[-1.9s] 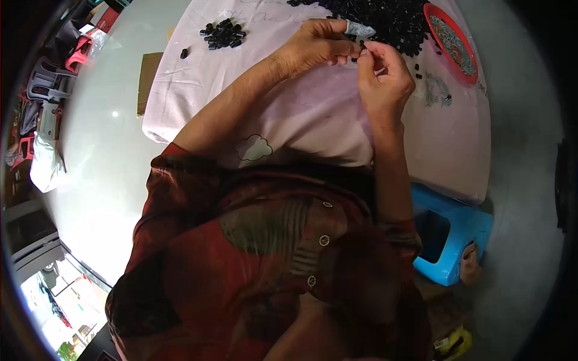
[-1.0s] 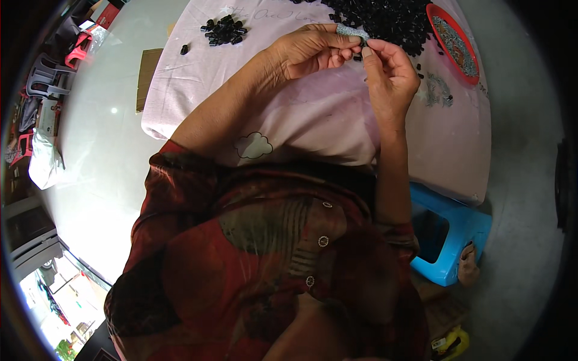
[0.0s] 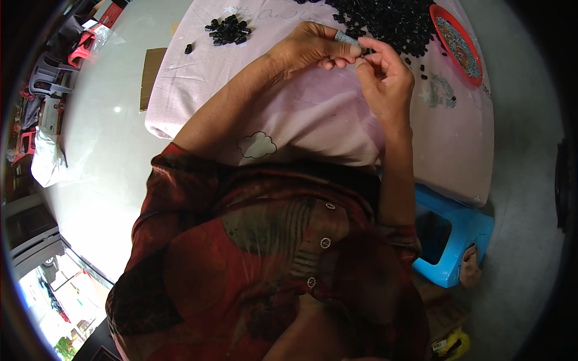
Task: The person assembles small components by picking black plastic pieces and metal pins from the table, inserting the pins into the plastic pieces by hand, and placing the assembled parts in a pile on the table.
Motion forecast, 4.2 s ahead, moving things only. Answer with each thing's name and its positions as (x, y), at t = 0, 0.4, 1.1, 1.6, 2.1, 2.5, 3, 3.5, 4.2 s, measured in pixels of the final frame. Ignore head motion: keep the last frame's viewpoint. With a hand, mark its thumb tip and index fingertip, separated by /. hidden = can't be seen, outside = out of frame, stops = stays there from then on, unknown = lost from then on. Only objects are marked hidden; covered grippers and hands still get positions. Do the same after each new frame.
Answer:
small black plastic piece: (364, 51) (403, 58) (379, 52) (377, 51) (371, 50) (371, 49) (361, 64) (360, 67) (348, 75)
left hand: (356, 49)/(353, 51) (320, 20)/(316, 22) (352, 38)/(347, 43) (357, 40)/(363, 46) (360, 41)/(364, 51) (364, 41)/(366, 54) (360, 56)/(356, 63) (356, 67)/(354, 71) (347, 72)/(340, 78)
right hand: (363, 57)/(362, 45) (400, 62)/(400, 51) (381, 57)/(383, 53) (378, 55)/(383, 52) (373, 56)/(378, 52) (373, 55)/(378, 50) (360, 68)/(364, 47) (353, 75)/(368, 65) (341, 79)/(350, 76)

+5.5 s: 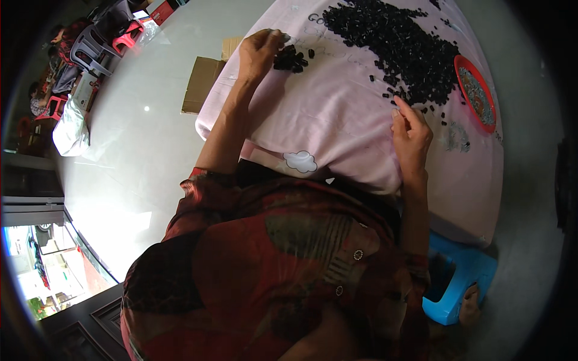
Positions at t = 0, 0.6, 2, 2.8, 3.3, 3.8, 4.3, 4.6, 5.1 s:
left hand: (280, 31)/(283, 37) (349, 53)/(363, 85) (362, 96)/(382, 113) (350, 83)/(365, 96) (362, 87)/(364, 76) (385, 86)/(386, 79) (374, 80)/(374, 72) (374, 72)/(374, 68) (381, 70)/(379, 70)
right hand: (398, 111)/(397, 96) (395, 97)/(388, 85) (380, 111)/(388, 101) (383, 109)/(384, 104) (453, 132)/(456, 130) (460, 134)/(463, 129) (463, 135)/(465, 131) stops

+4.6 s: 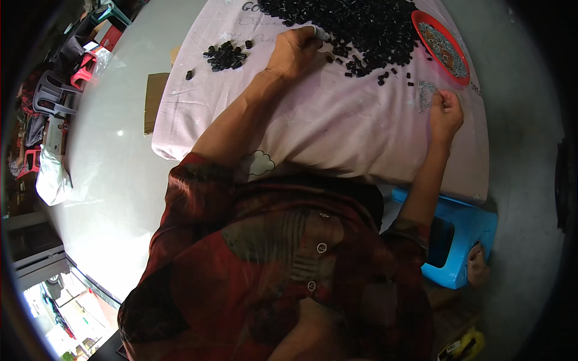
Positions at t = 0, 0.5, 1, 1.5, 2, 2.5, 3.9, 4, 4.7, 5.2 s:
small black plastic piece: hidden hidden hidden (340, 47) (349, 51) (355, 63) (356, 55) (355, 54) hidden hidden
thin metal pin: hidden hidden (435, 91) (365, 53) (360, 56) (359, 58) stops
left hand: (321, 46)/(320, 42) (328, 43)/(327, 43) (326, 43)/(326, 42) (333, 44)/(340, 41) (343, 49)/(349, 42) (348, 62)/(346, 49) (345, 52)/(350, 48) (346, 54)/(350, 52) (347, 52)/(355, 45) (348, 55)/(352, 51)
right hand: (438, 94)/(440, 91) (438, 91)/(439, 88) (435, 95)/(438, 92) (370, 56)/(371, 46) (366, 58)/(367, 50) (364, 62)/(366, 53) (361, 64)/(367, 56) (361, 65)/(368, 56) (368, 64)/(368, 62) (368, 63)/(366, 59)

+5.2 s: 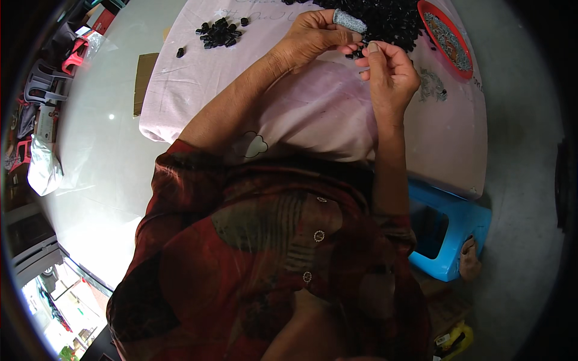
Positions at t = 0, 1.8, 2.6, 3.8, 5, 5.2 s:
thin metal pin: (367, 42) (410, 53) (412, 55) (341, 30) hidden hidden
left hand: (352, 37)/(356, 33) (372, 70)/(372, 52) (343, 18)/(343, 15) (326, 29)/(335, 31) (326, 39)/(330, 41) (326, 37)/(329, 44)
right hand: (373, 46)/(371, 42) (412, 56)/(414, 54) (412, 62)/(414, 56) (347, 32)/(348, 27) (339, 45)/(342, 36) (337, 47)/(342, 33)

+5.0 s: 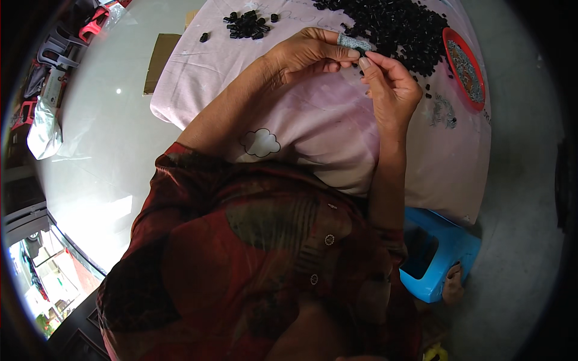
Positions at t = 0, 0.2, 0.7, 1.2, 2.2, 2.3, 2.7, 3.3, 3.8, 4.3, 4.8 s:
small black plastic piece: (361, 52) (361, 54) (354, 67) (336, 80) hidden hidden hidden hidden hidden hidden hidden
left hand: (353, 51)/(357, 54) (353, 49)/(356, 56) (349, 66)/(346, 70) (337, 74)/(324, 81) (308, 26)/(311, 20) (336, 46)/(340, 41) (357, 55)/(354, 54) (364, 51)/(365, 56) (367, 54)/(367, 59) stops
right hand: (365, 59)/(369, 51) (363, 61)/(370, 49) (345, 71)/(355, 58) (328, 80)/(344, 83) (438, 104)/(441, 101) (441, 105)/(444, 100) (445, 103)/(448, 98) (380, 70)/(379, 59) (374, 69)/(374, 63) (369, 70)/(373, 65) (374, 70)/(375, 68)

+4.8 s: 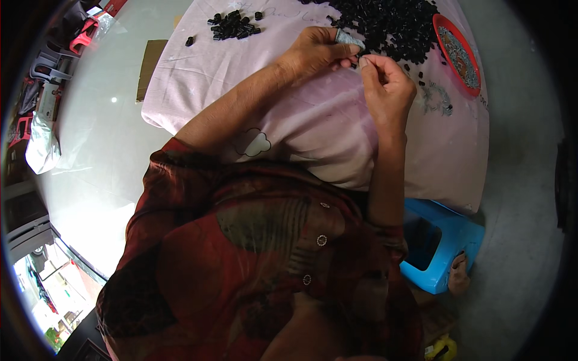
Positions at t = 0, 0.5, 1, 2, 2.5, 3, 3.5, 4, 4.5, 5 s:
small black plastic piece: (360, 54) (374, 58) (384, 64) (378, 52) (369, 55) (383, 56) (373, 58) (358, 61) (365, 62) (346, 90)
left hand: (356, 48)/(354, 53) (353, 32)/(349, 36) (350, 30)/(342, 30) (364, 35)/(363, 43) (358, 38)/(358, 47) (360, 40)/(361, 45) (362, 46)/(359, 52) (356, 49)/(353, 55) (366, 52)/(358, 68) (351, 87)/(338, 96)
right hand: (364, 61)/(366, 59) (378, 63)/(379, 52) (383, 66)/(386, 59) (378, 57)/(384, 51) (369, 61)/(376, 54) (384, 61)/(388, 56) (376, 64)/(379, 56) (360, 69)/(364, 61) (359, 72)/(368, 56) (341, 92)/(350, 87)

